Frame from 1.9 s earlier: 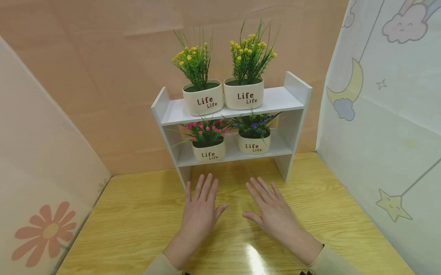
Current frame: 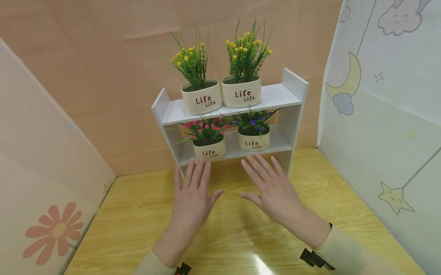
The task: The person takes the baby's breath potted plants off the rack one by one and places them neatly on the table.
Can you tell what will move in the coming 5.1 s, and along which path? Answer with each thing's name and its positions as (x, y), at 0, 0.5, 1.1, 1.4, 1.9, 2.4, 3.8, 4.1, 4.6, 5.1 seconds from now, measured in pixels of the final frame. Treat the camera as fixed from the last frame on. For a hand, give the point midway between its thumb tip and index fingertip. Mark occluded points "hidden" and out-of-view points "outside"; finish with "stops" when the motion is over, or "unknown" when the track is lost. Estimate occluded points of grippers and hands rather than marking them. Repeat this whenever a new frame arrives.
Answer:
left hand: (218, 179) (212, 165) (201, 145) (196, 134) (191, 124) stops
right hand: (246, 179) (244, 163) (244, 136) (246, 121) (255, 106) (261, 94) (253, 76) stops

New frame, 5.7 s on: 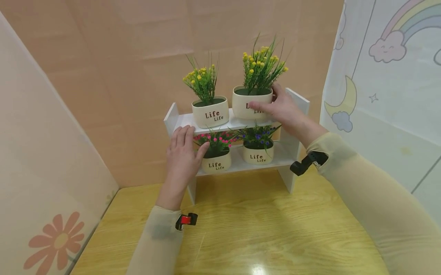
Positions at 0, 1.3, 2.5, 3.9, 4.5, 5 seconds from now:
yellow baby's breath plant in cream pot: (253, 94) (267, 113) (271, 146) (281, 173) (288, 180) (293, 184)
right hand: (258, 93) (272, 112) (280, 147) (288, 174) (296, 181) (302, 185)

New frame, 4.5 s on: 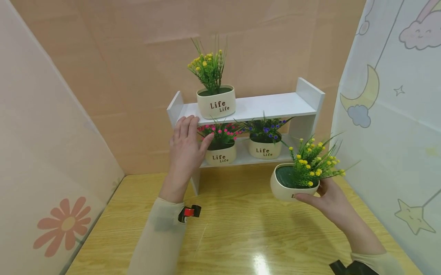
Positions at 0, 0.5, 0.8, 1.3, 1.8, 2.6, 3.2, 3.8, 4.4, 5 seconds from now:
yellow baby's breath plant in cream pot: (296, 178) (301, 181) (310, 182) (316, 185) (317, 188) (314, 191) (314, 192) (315, 193) (310, 200) (310, 200)
right hand: (305, 179) (312, 184) (316, 187) (321, 191) (323, 192) (324, 196) (327, 197) (328, 196) (341, 182) (348, 157)

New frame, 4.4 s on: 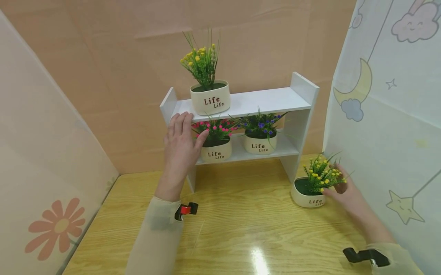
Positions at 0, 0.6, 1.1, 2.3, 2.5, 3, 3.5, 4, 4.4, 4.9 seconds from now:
right hand: (336, 176) (342, 151) (309, 127) (231, 86) (227, 85) (222, 82) (219, 84) (217, 84) stops

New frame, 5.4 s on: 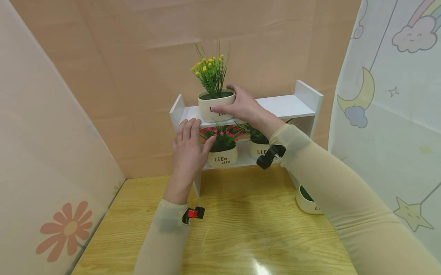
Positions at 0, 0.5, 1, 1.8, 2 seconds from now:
yellow baby's breath plant in cream pot: (216, 98) (217, 98) (216, 96) (222, 91) (224, 92)
right hand: (223, 94) (222, 94) (222, 91) (228, 87) (230, 88)

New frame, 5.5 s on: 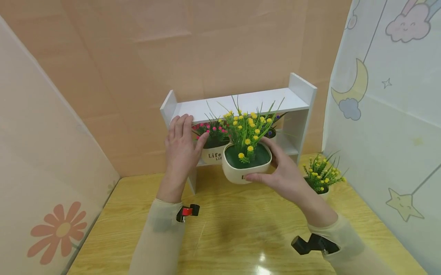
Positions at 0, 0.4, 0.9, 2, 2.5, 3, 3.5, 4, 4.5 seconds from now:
yellow baby's breath plant in cream pot: (247, 157) (249, 166) (251, 175) (259, 185) (264, 188) (267, 190) (270, 191) stops
right hand: (256, 158) (258, 166) (259, 176) (267, 186) (272, 189) (276, 190) (279, 191) stops

